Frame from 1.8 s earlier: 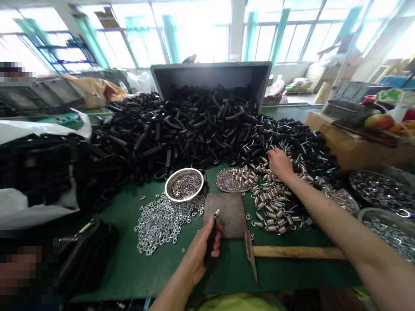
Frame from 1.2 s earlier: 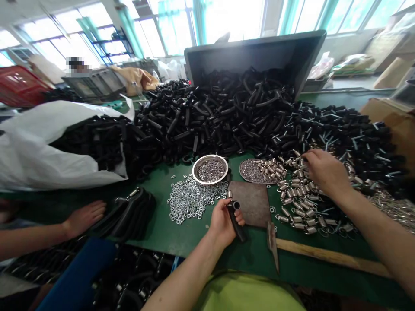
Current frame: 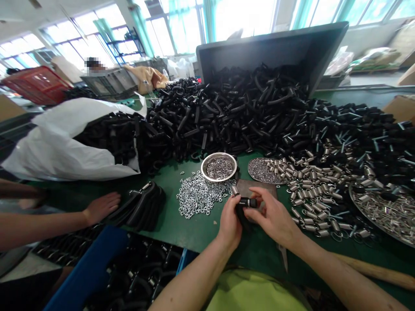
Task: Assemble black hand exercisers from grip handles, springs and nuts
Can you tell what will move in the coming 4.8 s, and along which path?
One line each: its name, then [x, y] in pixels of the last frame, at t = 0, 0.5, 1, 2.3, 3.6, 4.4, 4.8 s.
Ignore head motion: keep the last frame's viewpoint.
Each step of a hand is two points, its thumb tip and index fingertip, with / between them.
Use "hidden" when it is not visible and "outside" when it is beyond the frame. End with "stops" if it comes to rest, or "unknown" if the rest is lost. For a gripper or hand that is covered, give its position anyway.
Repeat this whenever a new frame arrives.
black grip handle with spring: [240, 207] [240, 208] [239, 204] [248, 208] [249, 208] [253, 209] [254, 209]
left hand: [239, 198]/[241, 199] [240, 199]/[242, 197] [239, 197]/[242, 197] [258, 225]/[248, 199] [256, 222]/[249, 202] [256, 223]/[253, 198] [257, 224]/[255, 199]
right hand: [250, 206]/[247, 194] [255, 201]/[250, 195] [253, 202]/[248, 200] [220, 168]/[215, 167] [255, 196]/[255, 199] [274, 197]/[268, 193] [265, 173]/[263, 174]

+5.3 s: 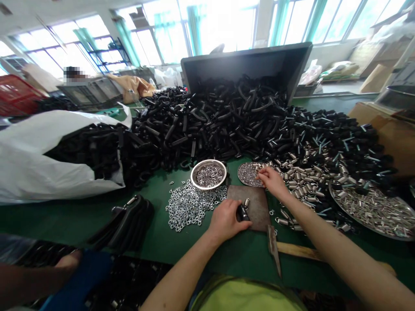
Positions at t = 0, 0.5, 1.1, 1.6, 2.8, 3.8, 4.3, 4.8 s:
black grip handle with spring: [242, 213] [229, 212] [230, 212] [238, 214] [239, 213] stops
wooden-handled hammer: [311, 254] [311, 254] [311, 254] [311, 254] [278, 218] [307, 242] [304, 250] [304, 250]
left hand: [250, 224]/[243, 204] [223, 191]/[232, 200] [227, 194]/[233, 200] [245, 227]/[242, 203] [247, 228]/[238, 207] [248, 229]/[238, 207] [248, 230]/[238, 207] [247, 230]/[239, 204]
right hand: [259, 175]/[259, 175] [241, 203]/[241, 202] [242, 201]/[240, 197] [246, 205]/[244, 203] [271, 212]/[261, 203] [302, 243]/[286, 233] [266, 222]/[256, 213] [248, 207]/[247, 203]

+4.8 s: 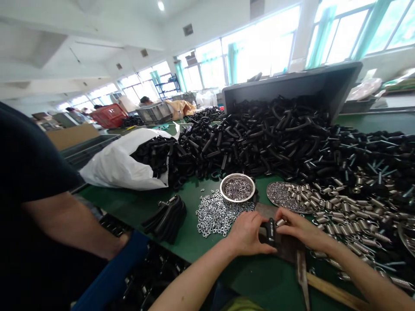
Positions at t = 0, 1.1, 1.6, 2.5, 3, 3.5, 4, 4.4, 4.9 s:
black grip handle with spring: [270, 232] [271, 220] [272, 242] [267, 257] [268, 259] [275, 254] [272, 257] [268, 247] [268, 247]
black hooked grip handle: hidden [209, 147] [243, 208] [247, 234] [252, 234] [257, 237] [257, 237] [250, 238] [250, 238]
left hand: [276, 254]/[268, 223] [213, 145]/[210, 144] [252, 217]/[252, 208] [267, 236]/[258, 216] [274, 251]/[256, 212] [276, 253]/[259, 215] [274, 256]/[263, 219] [240, 196]/[242, 194] [237, 189]/[236, 189]
right hand: [278, 229]/[277, 225] [270, 215]/[269, 219] [276, 216]/[272, 218] [274, 235]/[269, 230] [263, 227]/[264, 234] [267, 228]/[271, 238] [264, 227]/[266, 231] [254, 198]/[255, 201] [239, 188]/[239, 186]

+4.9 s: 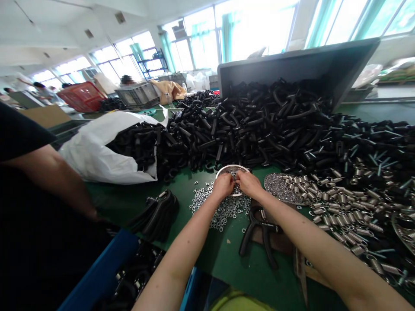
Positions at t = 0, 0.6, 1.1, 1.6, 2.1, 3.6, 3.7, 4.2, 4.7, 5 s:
black grip handle with spring: [267, 242] [267, 242] [268, 242] [268, 243] [269, 243] [262, 228] [264, 221] [260, 231] stops
black hooked grip handle: [248, 234] [248, 234] [252, 225] [254, 220] [252, 222] [283, 237] [284, 239] [281, 244] stops
wooden-handled hammer: [334, 285] [334, 285] [334, 285] [360, 272] [328, 246] [374, 304] stops
left hand: [234, 182]/[233, 182] [242, 213]/[241, 217] [261, 220]/[258, 222] [264, 226]/[262, 225] [257, 231]/[258, 216] [294, 254]/[287, 231] [287, 237]/[287, 221] [276, 189]/[275, 189] [278, 191]/[275, 191] [274, 212]/[267, 212]
right hand: [236, 181]/[237, 179] [266, 205]/[260, 201] [273, 216]/[270, 210] [335, 272]/[323, 259] [308, 230]/[301, 234] [294, 198]/[288, 196] [287, 189]/[284, 188] [292, 191]/[288, 189] [284, 212]/[284, 214] [283, 212]/[283, 213]

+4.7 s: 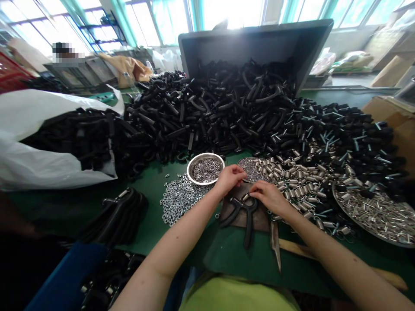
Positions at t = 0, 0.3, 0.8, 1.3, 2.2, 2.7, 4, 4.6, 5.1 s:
black grip handle with spring: [231, 214] [231, 214] [234, 211] [231, 217] [234, 209] [235, 209] [103, 213] hidden hidden
black hooked grip handle: [249, 223] [249, 223] [249, 221] [249, 221] [250, 221] [251, 222] [118, 207] hidden hidden
wooden-handled hammer: [314, 254] [314, 254] [314, 254] [310, 207] [298, 209] [289, 239] hidden hidden [279, 267]
stack of black hand exercisers: [119, 217] [119, 217] [119, 217] [119, 217] [119, 217] [119, 217] [119, 217] [110, 217] [165, 209]
left hand: [247, 175]/[244, 175] [240, 195]/[236, 196] [250, 209]/[246, 207] [251, 210]/[246, 206] [242, 217]/[235, 205] [236, 218]/[235, 215] [96, 211]/[94, 215] [97, 198]/[116, 215] [164, 231]/[168, 210]
right hand: [251, 193]/[251, 195] [251, 193]/[251, 195] [292, 241]/[284, 232] [310, 216]/[300, 199] [291, 219]/[281, 201] [275, 224]/[264, 208] [231, 243]/[225, 226] [107, 202]/[127, 197] [157, 232]/[173, 182]

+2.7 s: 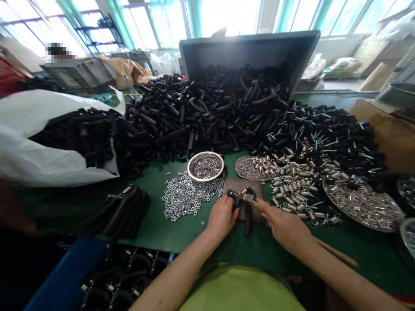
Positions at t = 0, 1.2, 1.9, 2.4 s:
black grip handle with spring: [233, 203] [107, 209] hidden hidden
black hooked grip handle: [249, 214] [122, 202] hidden hidden
wooden-handled hammer: [282, 221] hidden hidden [273, 239]
stack of black hand exercisers: [122, 213] [122, 213] [113, 212] [168, 202]
left hand: [235, 210]/[234, 207] [102, 205]/[100, 209] [103, 192]/[120, 210] [169, 220]/[171, 203]
right hand: [271, 212]/[261, 198] [231, 230]/[226, 216] [114, 196]/[131, 193] [164, 218]/[178, 175]

